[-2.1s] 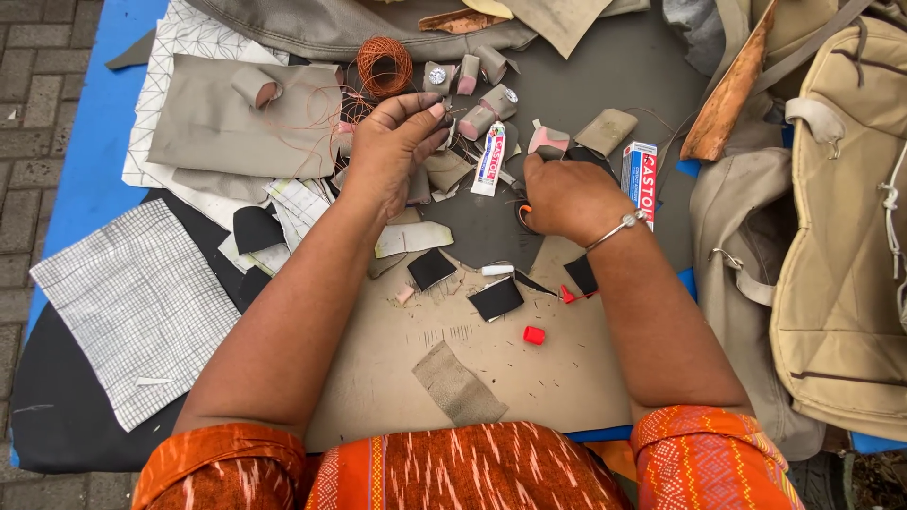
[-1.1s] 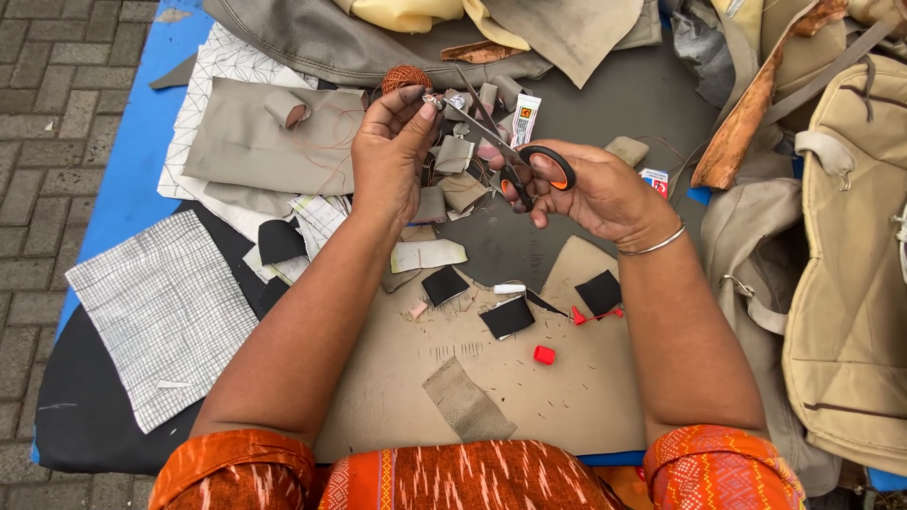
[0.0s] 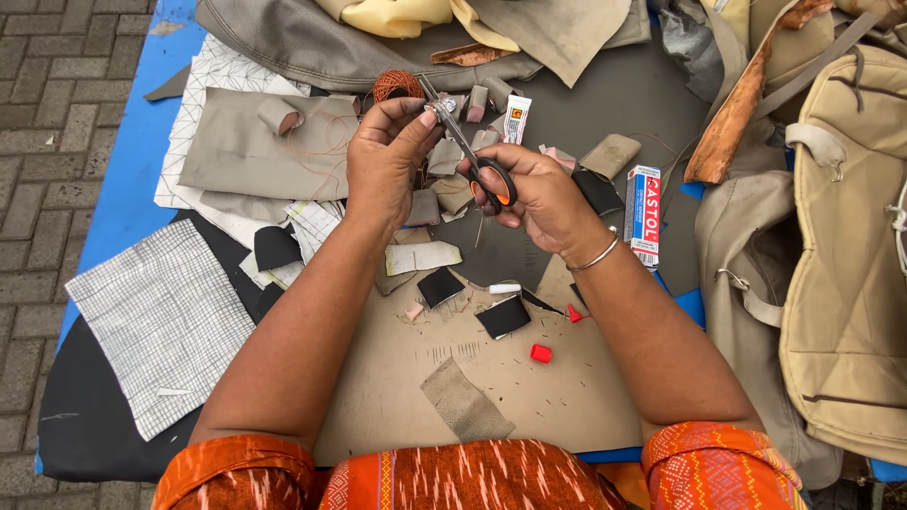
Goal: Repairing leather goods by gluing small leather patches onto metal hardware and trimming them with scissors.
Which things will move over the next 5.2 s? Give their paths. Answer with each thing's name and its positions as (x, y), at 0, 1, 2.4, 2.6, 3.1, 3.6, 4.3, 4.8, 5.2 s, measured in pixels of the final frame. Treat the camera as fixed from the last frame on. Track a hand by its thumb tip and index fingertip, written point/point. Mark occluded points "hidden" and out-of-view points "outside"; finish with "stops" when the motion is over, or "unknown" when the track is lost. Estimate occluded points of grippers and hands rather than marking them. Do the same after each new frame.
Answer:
scissors with orange and black handles: (471, 153) (502, 134) (490, 245) stops
Castol glue tube: (516, 120) (516, 120) (516, 120) (516, 120) (516, 120) (516, 120) (519, 85) (482, 108) (482, 101)
shiny silver button: (437, 109) (449, 124) (493, 159) (480, 160) (481, 162) (442, 122) (463, 145) stops
left hand: (428, 116)/(419, 104) (444, 122)/(438, 105) (481, 156)/(484, 151) (474, 151)/(480, 147) (474, 151)/(477, 149) (433, 122)/(437, 104) (453, 144)/(460, 131) stops
right hand: (482, 173)/(468, 161) (496, 145)/(490, 142) (516, 141)/(502, 114) (552, 118)/(532, 113) (504, 145)/(497, 133) (512, 138)/(528, 125) (522, 117)/(511, 73) (495, 121)/(497, 105) (483, 117)/(495, 102)

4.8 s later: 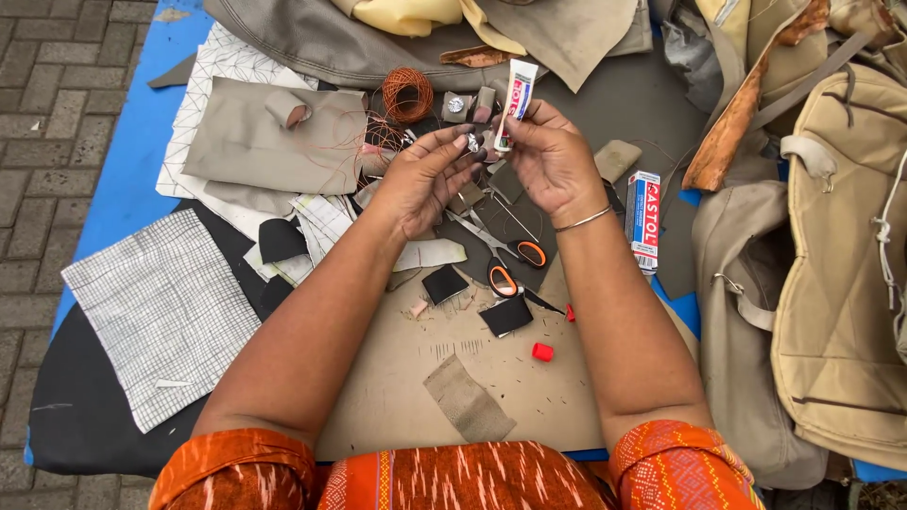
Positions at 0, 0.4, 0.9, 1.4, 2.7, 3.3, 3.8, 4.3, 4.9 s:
Castol glue tube: (516, 102) (521, 93) (512, 94) (514, 98) (525, 97) (546, 85) (526, 87) (535, 158) (529, 160)
shiny silver button: (472, 143) (475, 142) (474, 140) (471, 137) (476, 139) (475, 139) (472, 134) (439, 104) (432, 98)
small grey leather roll: (427, 205) (427, 205) (427, 205) (427, 205) (427, 205) (427, 205) (427, 205) (427, 205) (431, 178)
left hand: (468, 138)/(472, 127) (466, 143)/(471, 128) (463, 140)/(469, 125) (461, 139)/(466, 126) (466, 142)/(474, 126) (466, 142)/(474, 126) (463, 137)/(470, 123) (426, 106)/(429, 93) (421, 103)/(418, 86)
right hand: (505, 121)/(508, 105) (495, 116)/(507, 102) (486, 123)/(500, 101) (478, 128)/(484, 114) (493, 119)/(494, 108) (511, 104)/(516, 100) (495, 111)/(497, 104) (550, 140)/(560, 138) (439, 198)/(443, 163)

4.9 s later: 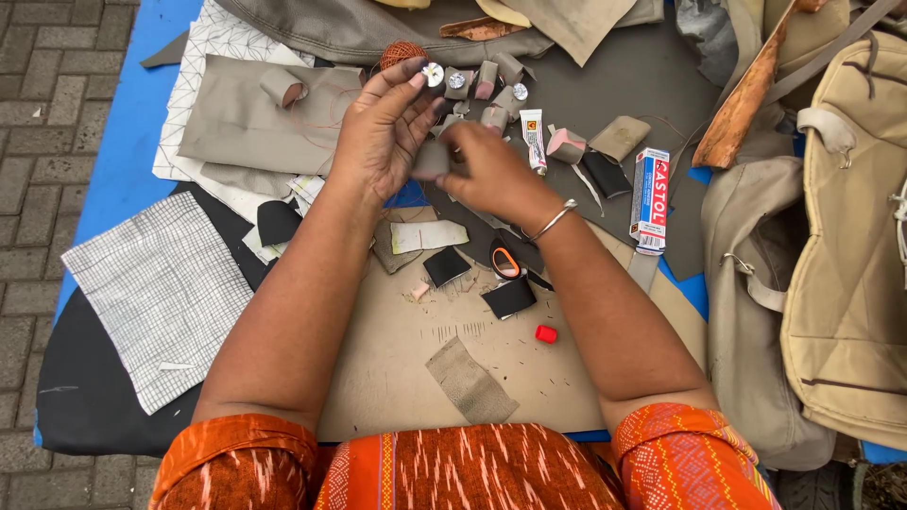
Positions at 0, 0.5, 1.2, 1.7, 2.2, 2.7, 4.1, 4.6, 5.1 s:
shiny silver button: (432, 75) (455, 84) (465, 99) (471, 109) (466, 108) (465, 114) (466, 102) (558, 89) (548, 82)
small grey leather roll: (432, 160) (470, 121) (479, 106) (476, 112) (467, 105) (469, 121) (469, 110) (558, 95) (545, 91)
left hand: (421, 81)/(417, 63) (447, 97)/(445, 74) (451, 119)/(473, 99) (463, 114)/(456, 71) (462, 102)/(454, 98) (460, 105)/(462, 105) (451, 100)/(453, 101) (433, 84)/(441, 83) (413, 59)/(420, 49)
right hand: (440, 180)/(444, 145) (456, 137)/(476, 102) (464, 130)/(479, 92) (476, 114)/(479, 93) (468, 116)/(477, 96) (529, 91)/(517, 69) (469, 134)/(472, 64) (555, 112)/(567, 73) (557, 107)/(563, 78)

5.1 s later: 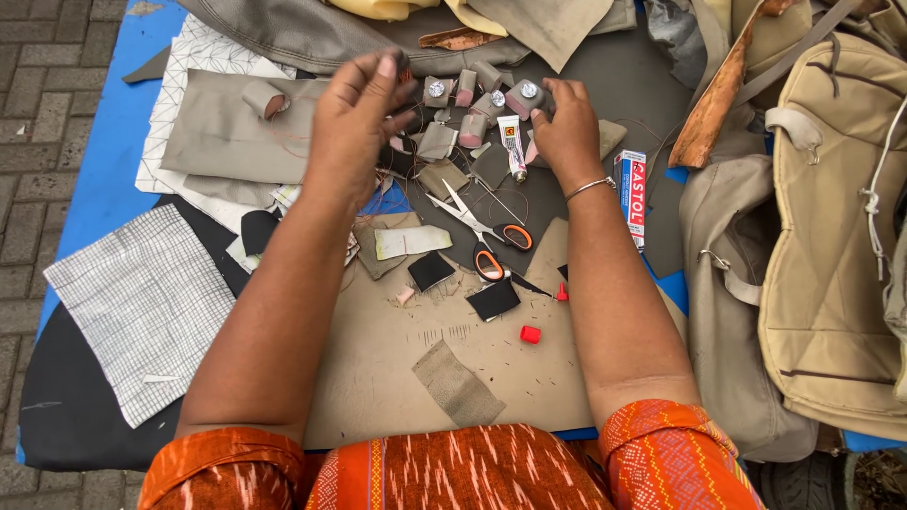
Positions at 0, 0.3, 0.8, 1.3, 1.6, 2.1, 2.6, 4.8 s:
small grey leather roll: (266, 101) (264, 100) (260, 100) (296, 63) (333, 107) (346, 108) (401, 137) (415, 121)
shiny silver button: hidden hidden hidden hidden hidden hidden (420, 128) (403, 159)
left hand: (389, 67)/(396, 58) (298, 28)/(300, 20) (280, 99)/(256, 89) (301, 64)/(269, 48) (342, 105)/(323, 88) (356, 129)/(333, 93) (412, 134)/(414, 115) (396, 123)/(395, 117)
right hand: (537, 112)/(542, 84) (531, 102)/(532, 81) (465, 116)/(457, 97) (402, 191)/(350, 135) (416, 142)/(395, 142) (404, 118)/(405, 120) (429, 125)/(428, 119) (530, 78)/(507, 62)

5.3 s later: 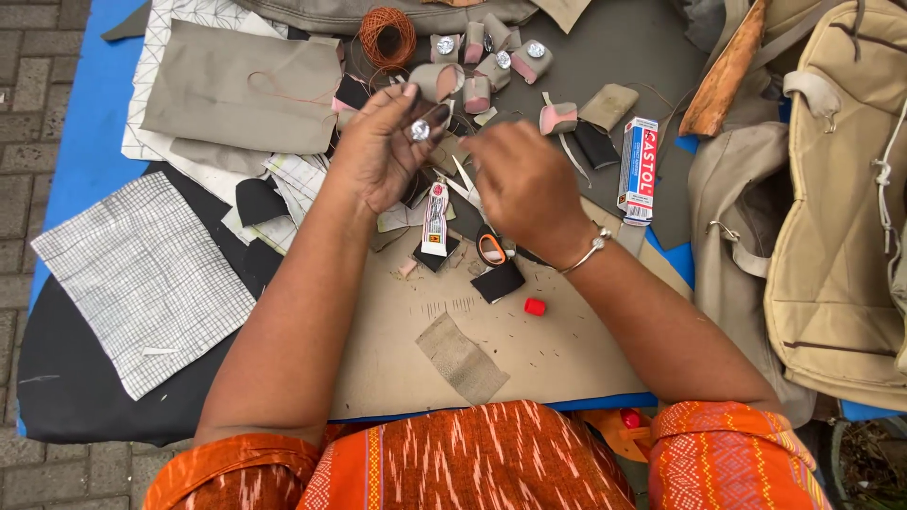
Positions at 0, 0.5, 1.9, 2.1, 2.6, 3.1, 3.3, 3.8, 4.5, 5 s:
small grey leather roll: (437, 82) (452, 94) (455, 106) (455, 107) (457, 109) (491, 135) (489, 133) (473, 124) (477, 121) (479, 119)
shiny silver button: (419, 130) (442, 146) (526, 149) (527, 152) (532, 143) (497, 110) (497, 110) (489, 113) (477, 116) (476, 122)
left hand: (413, 89)/(412, 92) (435, 100)/(433, 100) (444, 108)/(436, 108) (444, 109)/(434, 108) (448, 111)/(441, 109) (479, 138)/(479, 122) (477, 136)/(478, 121) (464, 127)/(463, 108) (468, 119)/(466, 99) (476, 127)/(471, 106)
right hand: (488, 164)/(461, 149) (453, 143)/(445, 132) (533, 155)/(528, 141) (535, 158)/(531, 147) (539, 143)/(534, 139) (510, 113)/(503, 101) (509, 110)/(501, 101) (511, 133)/(480, 107) (499, 118)/(494, 89) (491, 122)/(488, 101)

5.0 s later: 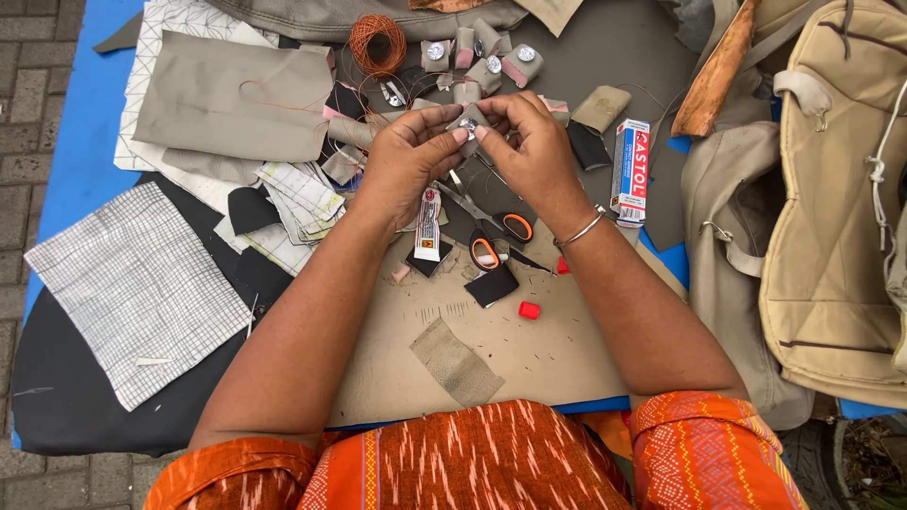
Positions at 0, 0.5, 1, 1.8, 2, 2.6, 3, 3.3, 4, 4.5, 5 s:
shiny silver button: (466, 127) (469, 129) (475, 121) (477, 113) (475, 117) (469, 111) (474, 116) (469, 115) (467, 119) (469, 131) (461, 136)

